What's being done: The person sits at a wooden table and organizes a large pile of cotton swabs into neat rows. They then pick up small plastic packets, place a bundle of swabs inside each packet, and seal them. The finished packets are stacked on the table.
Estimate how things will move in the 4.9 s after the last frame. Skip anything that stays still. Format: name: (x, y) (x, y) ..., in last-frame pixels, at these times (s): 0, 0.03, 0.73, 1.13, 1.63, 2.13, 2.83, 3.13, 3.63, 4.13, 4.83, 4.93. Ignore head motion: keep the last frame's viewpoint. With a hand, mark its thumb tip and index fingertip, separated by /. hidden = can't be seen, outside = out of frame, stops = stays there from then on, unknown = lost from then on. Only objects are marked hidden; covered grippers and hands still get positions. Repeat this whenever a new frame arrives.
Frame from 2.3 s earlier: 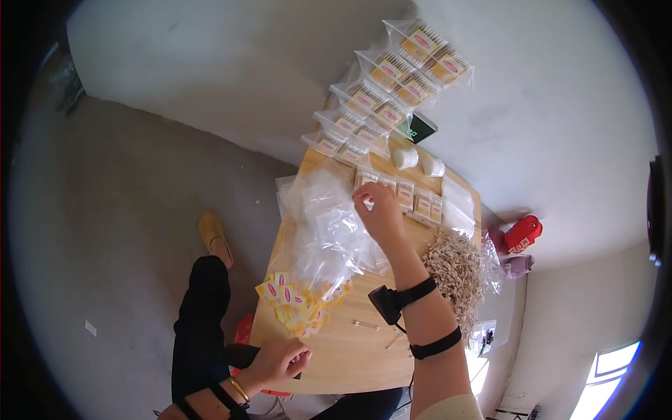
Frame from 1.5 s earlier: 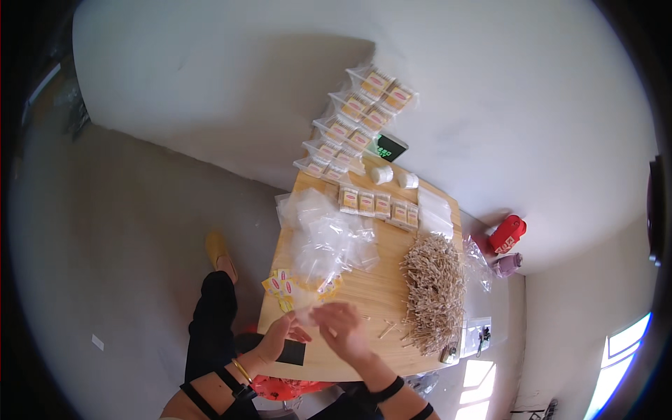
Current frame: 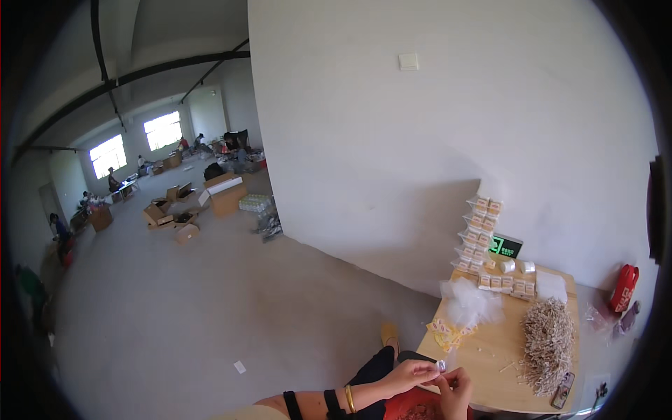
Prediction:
small clear plastic packet: (440, 367) (441, 366) (429, 364) (426, 380) (421, 369) (388, 353) (409, 355) (418, 359) (413, 354) stops
left hand: (436, 372)/(440, 373) (435, 370)/(440, 372) (430, 379)/(435, 346) (424, 387)/(438, 356) (412, 380)/(424, 358) (385, 364)/(391, 348) (401, 369)/(416, 351) (409, 374)/(427, 354) (433, 349)/(435, 326) (450, 362)/(458, 339) (475, 375)/(481, 355) (473, 378)/(481, 358)
right hand: (438, 376)/(441, 379) (438, 374)/(441, 377) (436, 369)/(436, 371) (427, 381)/(426, 376) (421, 379)/(418, 372) (437, 393)/(434, 390) (430, 392)/(426, 390) (429, 393)/(425, 392) (444, 397)/(440, 396) (473, 383)/(478, 376) (484, 371)/(488, 367) (481, 369)/(484, 365)

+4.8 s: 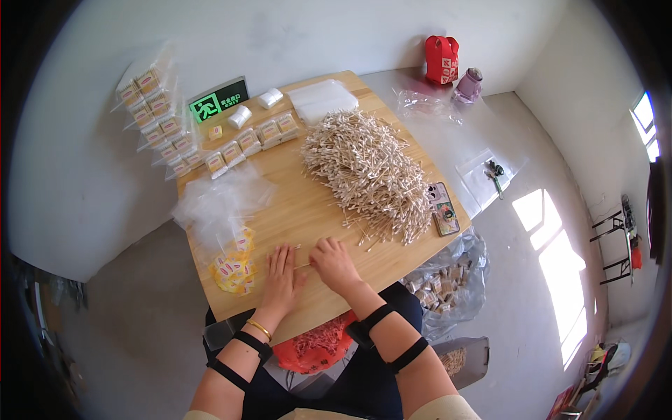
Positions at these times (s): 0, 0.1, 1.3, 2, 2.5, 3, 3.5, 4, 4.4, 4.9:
left hand: (307, 276)/(292, 248) (309, 280)/(295, 252) (318, 307)/(311, 278) (293, 249)/(290, 244) (310, 263)/(302, 250) (301, 272)/(299, 259) (320, 278)/(304, 245) (320, 289)/(309, 256) (321, 299)/(313, 268) (311, 273)/(297, 241)
right hand: (314, 262)/(314, 256) (308, 264)/(308, 258) (307, 262)/(301, 255) (340, 243)/(340, 240) (337, 248)/(337, 245) (316, 250)/(315, 247) (383, 250)/(375, 234) (367, 237)/(365, 231) (310, 256)/(306, 247) (343, 254)/(337, 238)

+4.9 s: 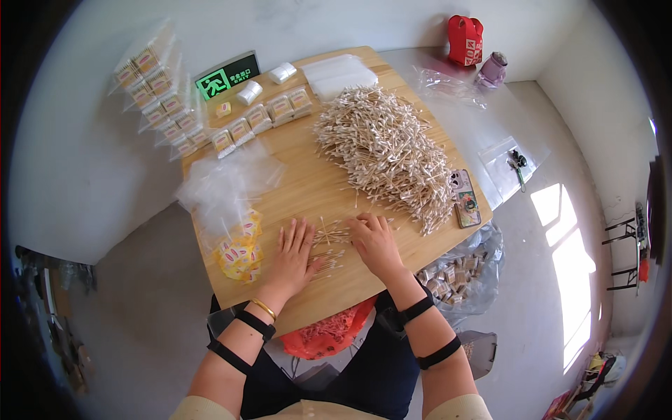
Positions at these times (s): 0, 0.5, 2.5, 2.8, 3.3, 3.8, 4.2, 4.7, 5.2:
small bunch of cotton swabs: (329, 249) (324, 248) (314, 263) (324, 254) (324, 261) (326, 264) (331, 259) (328, 260) (319, 259)
left hand: (322, 261)/(308, 226) (328, 257)/(307, 216) (281, 244)/(278, 245) (331, 261)/(321, 230) (330, 285)/(331, 253) (332, 287)/(320, 249) (342, 274)/(329, 230) (338, 293)/(335, 251) (314, 286)/(306, 237)
right hand: (358, 242)/(351, 225) (341, 239)/(338, 229) (316, 259)/(317, 233) (378, 242)/(378, 223) (400, 229)/(395, 222) (327, 235)/(325, 227) (357, 204)/(362, 194) (339, 235)/(335, 229) (351, 215)/(341, 208)

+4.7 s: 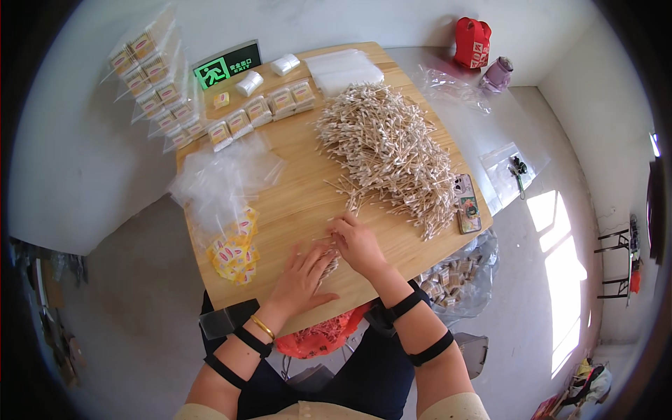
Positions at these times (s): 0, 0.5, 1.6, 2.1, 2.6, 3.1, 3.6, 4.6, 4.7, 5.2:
left hand: (334, 295)/(332, 253) (309, 288)/(302, 237) (324, 267)/(310, 230) (325, 266)/(316, 230) (319, 273)/(320, 243) (321, 273)/(314, 242) (322, 272)/(313, 239) (323, 273)/(309, 236) stops
right hand: (336, 235)/(332, 230) (348, 215)/(339, 207) (352, 232)/(350, 224) (366, 234)/(365, 229) (345, 224)/(345, 223) (339, 197)/(351, 181) (333, 224)/(329, 218) (331, 225)/(331, 217) (322, 227)/(320, 218) (345, 193)/(337, 184)

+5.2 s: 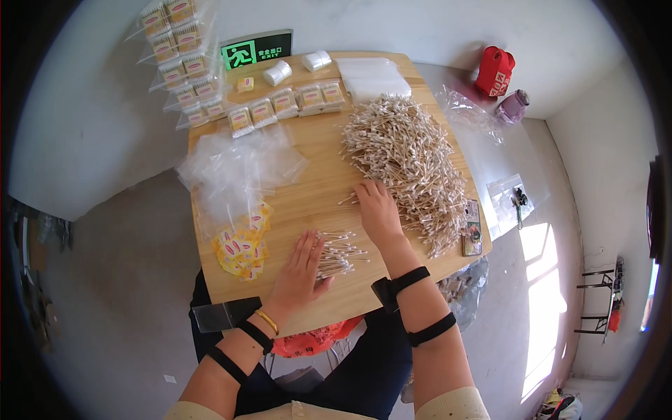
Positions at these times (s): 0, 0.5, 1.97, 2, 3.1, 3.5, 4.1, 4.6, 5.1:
small bunch of cotton swabs: (335, 254) (332, 251) (327, 246) (327, 246) (324, 249) (316, 242) (322, 253) stops
left hand: (329, 278)/(321, 238) (333, 277)/(317, 226) (331, 276)/(322, 226) (331, 278)/(323, 228) (336, 293)/(320, 243) (334, 291)/(329, 246) (324, 247)/(309, 210) (340, 265)/(326, 221) (338, 284)/(325, 238)
right hand: (363, 202)/(356, 192) (346, 227)/(342, 216) (352, 246)/(352, 228) (352, 246)/(352, 228) (349, 245)/(349, 228) (333, 241)/(332, 217) (331, 241)/(329, 238) (358, 244)/(357, 234) (358, 242)/(358, 234)

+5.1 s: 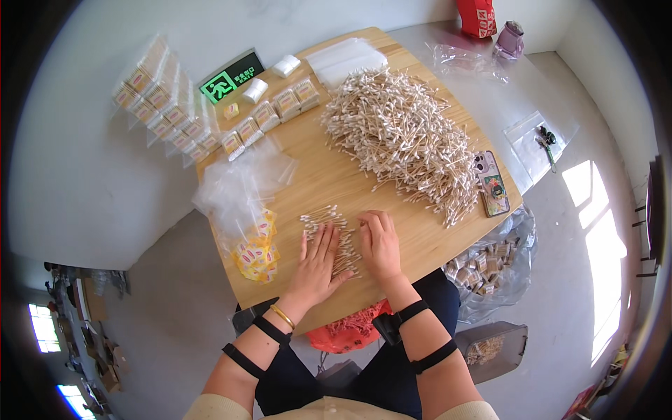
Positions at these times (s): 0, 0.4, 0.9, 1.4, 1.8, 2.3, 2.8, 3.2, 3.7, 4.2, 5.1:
left hand: (354, 273)/(334, 230) (347, 240)/(323, 202) (351, 266)/(330, 223) (347, 256)/(325, 213) (341, 248)/(321, 210) (325, 210)/(321, 207) (304, 227)/(288, 202) (314, 219)/(296, 199) (329, 236)/(317, 207) (317, 229)/(315, 213) (364, 304)/(345, 269)
right hand: (364, 227)/(362, 219) (362, 227)/(361, 220) (361, 228)/(361, 220) (360, 228)/(360, 220) (361, 227)/(360, 220) (360, 228)/(360, 222) (350, 217)/(351, 197) (334, 210)/(332, 191) (352, 251)/(360, 248) (362, 243)/(364, 240) (383, 249)/(381, 235)

